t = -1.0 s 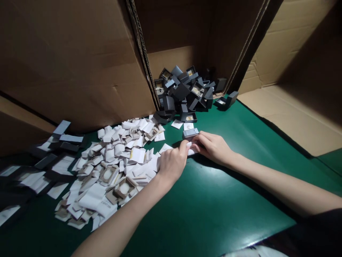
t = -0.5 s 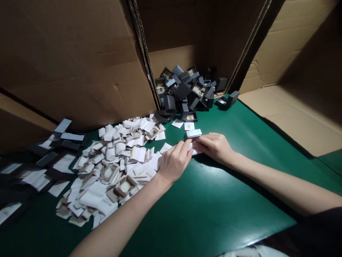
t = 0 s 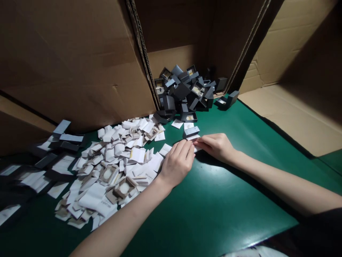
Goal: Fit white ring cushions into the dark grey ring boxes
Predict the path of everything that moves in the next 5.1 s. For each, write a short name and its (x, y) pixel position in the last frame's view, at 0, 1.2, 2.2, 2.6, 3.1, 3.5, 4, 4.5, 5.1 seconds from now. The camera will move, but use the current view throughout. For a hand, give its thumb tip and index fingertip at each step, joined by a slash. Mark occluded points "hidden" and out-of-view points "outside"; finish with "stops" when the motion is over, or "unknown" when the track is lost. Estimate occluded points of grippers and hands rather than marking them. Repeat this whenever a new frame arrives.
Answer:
dark grey ring box: (192, 133) (192, 133) (194, 135) (194, 131) (190, 135) (190, 135) (189, 138) (192, 142) (198, 146)
white ring cushion: (194, 146) (190, 144) (182, 142) (186, 143) (193, 139) (192, 145) (198, 135) (201, 131) (197, 140)
left hand: (194, 153)/(196, 146) (190, 152)/(192, 148) (179, 143)/(183, 141) (183, 140)/(178, 134) (188, 151)/(185, 126) (188, 153)/(188, 130) (187, 150)/(189, 139) (190, 151)/(197, 144) (194, 157)/(202, 150)
right hand: (197, 143)/(199, 146) (201, 145)/(191, 145) (194, 145)/(192, 142) (194, 145)/(192, 142) (198, 135)/(198, 137) (195, 142)/(194, 139) (202, 136)/(199, 127) (204, 130)/(204, 124) (195, 138)/(196, 131)

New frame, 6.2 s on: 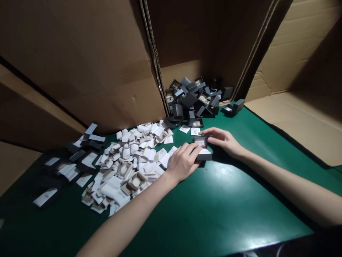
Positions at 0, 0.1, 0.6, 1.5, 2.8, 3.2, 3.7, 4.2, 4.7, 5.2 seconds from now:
dark grey ring box: (202, 148) (203, 148) (203, 148) (53, 134) hidden hidden hidden hidden hidden hidden
dark grey ring box: (196, 121) (196, 121) (196, 121) (196, 121) (197, 125) (199, 128) (183, 139) (192, 139) stops
white ring cushion: hidden hidden hidden hidden hidden hidden hidden hidden (176, 135) (187, 155)
left hand: (198, 160)/(203, 149) (198, 160)/(203, 149) (199, 158)/(204, 148) (60, 137)/(54, 135) (211, 190)/(205, 155) (210, 182)/(212, 164) (187, 161)/(194, 151) (159, 141)/(164, 134) (172, 137)/(174, 130) (182, 154)/(185, 157)
right hand: (208, 139)/(203, 134) (211, 134)/(208, 132) (216, 127)/(219, 135) (215, 140)/(224, 153) (203, 133)/(202, 131) (207, 134)/(203, 136) (201, 150)/(194, 147) (200, 151)/(196, 154) (204, 150)/(196, 152) (201, 153)/(198, 151)

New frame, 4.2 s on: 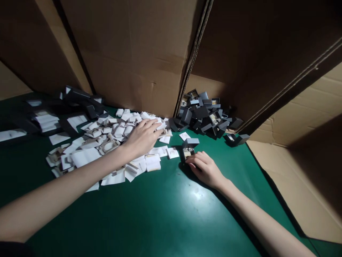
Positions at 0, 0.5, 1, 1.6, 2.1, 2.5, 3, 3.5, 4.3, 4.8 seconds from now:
white ring cushion: hidden (178, 136) (179, 160) (179, 171) (191, 157) (190, 154) (189, 155) (187, 159) (186, 160) (192, 166)
left hand: (157, 135)/(164, 131) (174, 136)/(178, 130) (174, 157)/(176, 161) (179, 167)/(178, 169) (177, 168)/(185, 162) (179, 170)/(190, 166) (179, 172)/(187, 169) (179, 171)/(190, 168) (179, 173)/(184, 174) (179, 174)/(184, 175)
right hand: (191, 164)/(186, 164) (196, 164)/(189, 162) (193, 165)/(191, 162) (189, 174)/(185, 172) (198, 162)/(193, 163) (195, 159)/(193, 160) (197, 163)/(194, 167) (196, 163)/(192, 163) (192, 167)/(184, 162) (198, 165)/(197, 163)

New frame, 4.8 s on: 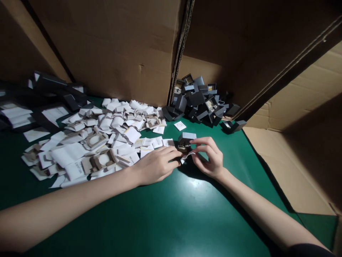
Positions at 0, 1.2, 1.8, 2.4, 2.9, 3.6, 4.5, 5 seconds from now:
dark grey ring box: (186, 142) (186, 142) (183, 139) (182, 137) (181, 137) (181, 137) (183, 137) (184, 139)
white ring cushion: (186, 156) (184, 149) (181, 143) stops
right hand: (193, 155)/(192, 153) (191, 150)/(191, 149) (184, 147)/(187, 149) (182, 148)/(181, 150) (183, 151)/(181, 148) (183, 155)/(179, 150) (190, 154)/(180, 150) (191, 152)/(180, 147)

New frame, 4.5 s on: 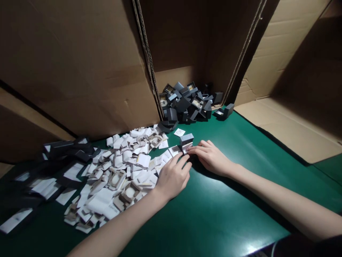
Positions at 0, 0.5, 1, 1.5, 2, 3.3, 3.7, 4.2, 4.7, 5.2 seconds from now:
dark grey ring box: (186, 143) (188, 144) (188, 143) (187, 143) (187, 143) (191, 143) (191, 144) (192, 147) (191, 147) (191, 151)
white ring cushion: (186, 149) (187, 149) (186, 148) (186, 149) (186, 149) (191, 151) (188, 154) (186, 161) (197, 149) (200, 147)
left hand: (187, 170)/(191, 165) (187, 170)/(191, 165) (186, 170)/(191, 166) (186, 169)/(192, 166) (187, 170)/(192, 166) (180, 161)/(182, 151) (178, 161)/(185, 153) (188, 166)/(185, 151) (184, 165)/(190, 159) (185, 168)/(194, 164)
right hand: (199, 155)/(189, 155) (199, 152)/(188, 152) (199, 154)/(187, 151) (199, 155)/(186, 151) (199, 155)/(186, 152) (204, 151)/(196, 155) (201, 155)/(193, 158) (196, 162)/(191, 157) (202, 150)/(201, 142) (205, 145)/(206, 143)

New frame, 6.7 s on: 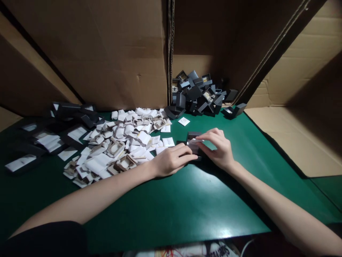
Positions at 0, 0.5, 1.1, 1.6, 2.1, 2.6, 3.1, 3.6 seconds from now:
dark grey ring box: (193, 143) (194, 145) (195, 147) stops
left hand: (188, 160)/(198, 158) (190, 163)/(200, 162) (191, 165)/(199, 163) (191, 163)/(193, 155) (191, 164)/(192, 158) stops

